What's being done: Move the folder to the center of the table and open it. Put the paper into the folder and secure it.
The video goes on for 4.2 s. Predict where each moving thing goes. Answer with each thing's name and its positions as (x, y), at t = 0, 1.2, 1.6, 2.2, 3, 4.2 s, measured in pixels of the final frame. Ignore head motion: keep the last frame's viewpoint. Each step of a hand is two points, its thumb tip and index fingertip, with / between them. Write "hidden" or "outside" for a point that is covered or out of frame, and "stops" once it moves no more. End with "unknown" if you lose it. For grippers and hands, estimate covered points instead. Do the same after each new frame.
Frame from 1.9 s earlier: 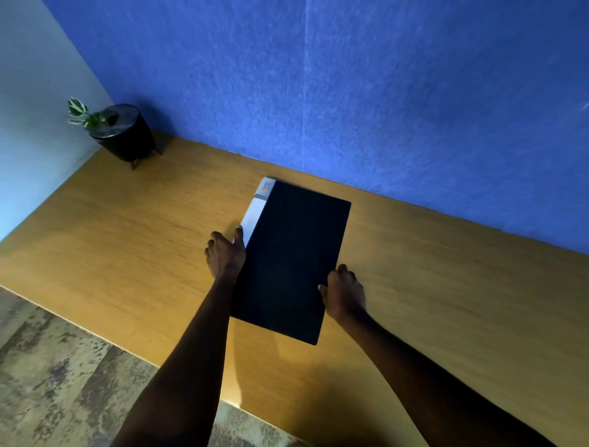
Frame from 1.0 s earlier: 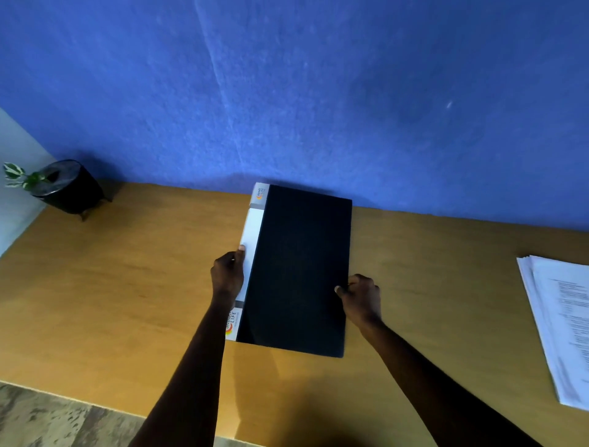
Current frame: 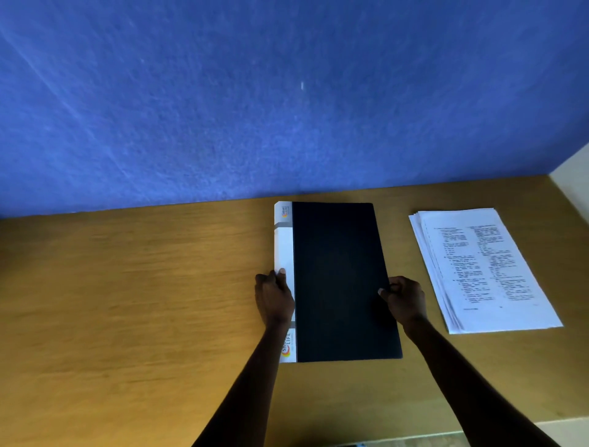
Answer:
black folder with white spine: (333, 278) (319, 293) (278, 299) (273, 293) stops
left hand: (280, 271)/(283, 283) (285, 221)/(287, 239) (195, 236)/(200, 239) (172, 286)/(169, 286) (275, 290)/(264, 274) (282, 273)/(272, 273)
right hand: (379, 291)/(384, 285) (334, 238)/(319, 250) (322, 295)/(318, 287) (348, 317)/(354, 304) (325, 285)/(335, 263) (325, 290)/(336, 269)

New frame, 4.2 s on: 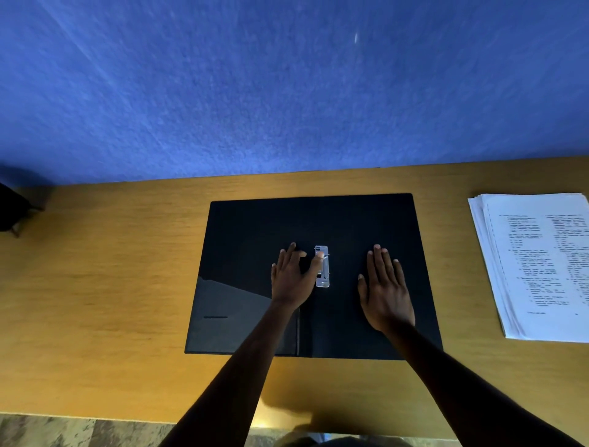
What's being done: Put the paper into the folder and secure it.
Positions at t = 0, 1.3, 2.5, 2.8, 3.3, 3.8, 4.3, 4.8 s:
stack of printed paper: (543, 264) (543, 264) (549, 267) (544, 266) (542, 264) (549, 262) (558, 255) outside
left hand: (318, 256)/(307, 254) (398, 257)/(398, 250) (523, 256)/(504, 253) (516, 254)/(500, 249) (504, 259)/(489, 246) (502, 257)/(487, 245) (506, 247)/(483, 237) (538, 191)/(530, 205)
right hand: (363, 276)/(376, 254) (446, 255)/(452, 241) (580, 256)/outside (572, 247)/outside (570, 238)/outside (567, 243)/(579, 248) outside outside

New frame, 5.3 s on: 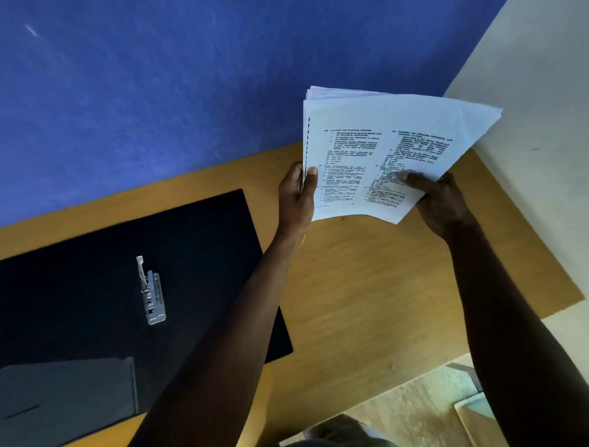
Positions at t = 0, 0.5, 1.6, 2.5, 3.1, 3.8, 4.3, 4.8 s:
stack of printed paper: (377, 157) (382, 158) (370, 153) (247, 268) (231, 278) (219, 286) stops
left hand: (314, 169)/(320, 178) (310, 174)/(315, 184) (303, 165)/(307, 182) (184, 283)/(195, 282) (166, 313)/(166, 326) (147, 335)/(158, 344) (148, 336)/(156, 337) (148, 337)/(155, 345)
right hand: (398, 179)/(399, 154) (392, 187)/(399, 158) (388, 176)/(388, 160) (270, 255)/(270, 253) (258, 265)/(261, 265) (246, 273)/(252, 278) (247, 273)/(250, 276) (224, 270)/(236, 252)

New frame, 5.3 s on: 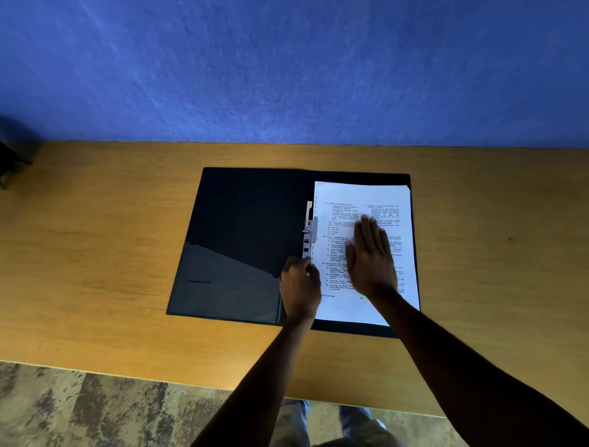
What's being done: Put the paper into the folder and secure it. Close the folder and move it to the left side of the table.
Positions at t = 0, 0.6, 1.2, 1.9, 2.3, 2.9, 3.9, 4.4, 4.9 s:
black folder with white spine: (300, 247) (300, 247) (300, 247) (300, 247) (300, 247) (300, 247) (286, 249) (298, 256) (353, 263)
left hand: (304, 267)/(308, 278) (303, 193)/(305, 214) (309, 241)/(306, 238) (308, 256)/(284, 245) (308, 257)/(283, 249) (209, 248)/(183, 247) (174, 228)/(170, 242) (212, 205)/(217, 219) (300, 201)/(297, 219)
right hand: (351, 245)/(362, 225) (351, 245)/(363, 224) (352, 244)/(364, 224) (352, 244)/(364, 224) (351, 245)/(363, 225) (351, 245)/(362, 226) (348, 240)/(360, 226) (350, 220)/(355, 208) (363, 188)/(349, 186)

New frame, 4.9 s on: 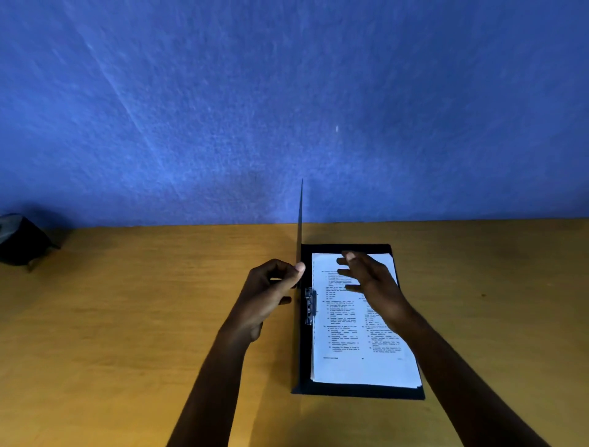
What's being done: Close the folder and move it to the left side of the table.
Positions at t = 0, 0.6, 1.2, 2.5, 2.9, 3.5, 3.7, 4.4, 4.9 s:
black folder with white spine: (350, 317) (361, 312) (357, 316) (358, 289) (325, 302) (230, 300) (215, 296) (201, 294) (198, 295)
left hand: (305, 267)/(302, 282) (317, 309)/(298, 306) (321, 317)/(299, 306) (310, 294)/(306, 275) (275, 299)/(273, 281) (176, 288)/(179, 285) (164, 286)/(169, 285) (151, 282)/(153, 283) (150, 286)/(152, 285)
right hand: (351, 256)/(340, 254) (409, 287)/(408, 280) (402, 316)/(410, 303) (405, 289)/(405, 284) (375, 295)/(367, 299) (270, 288)/(272, 285) (250, 290)/(253, 299) (237, 289)/(246, 291) (236, 288)/(236, 286)

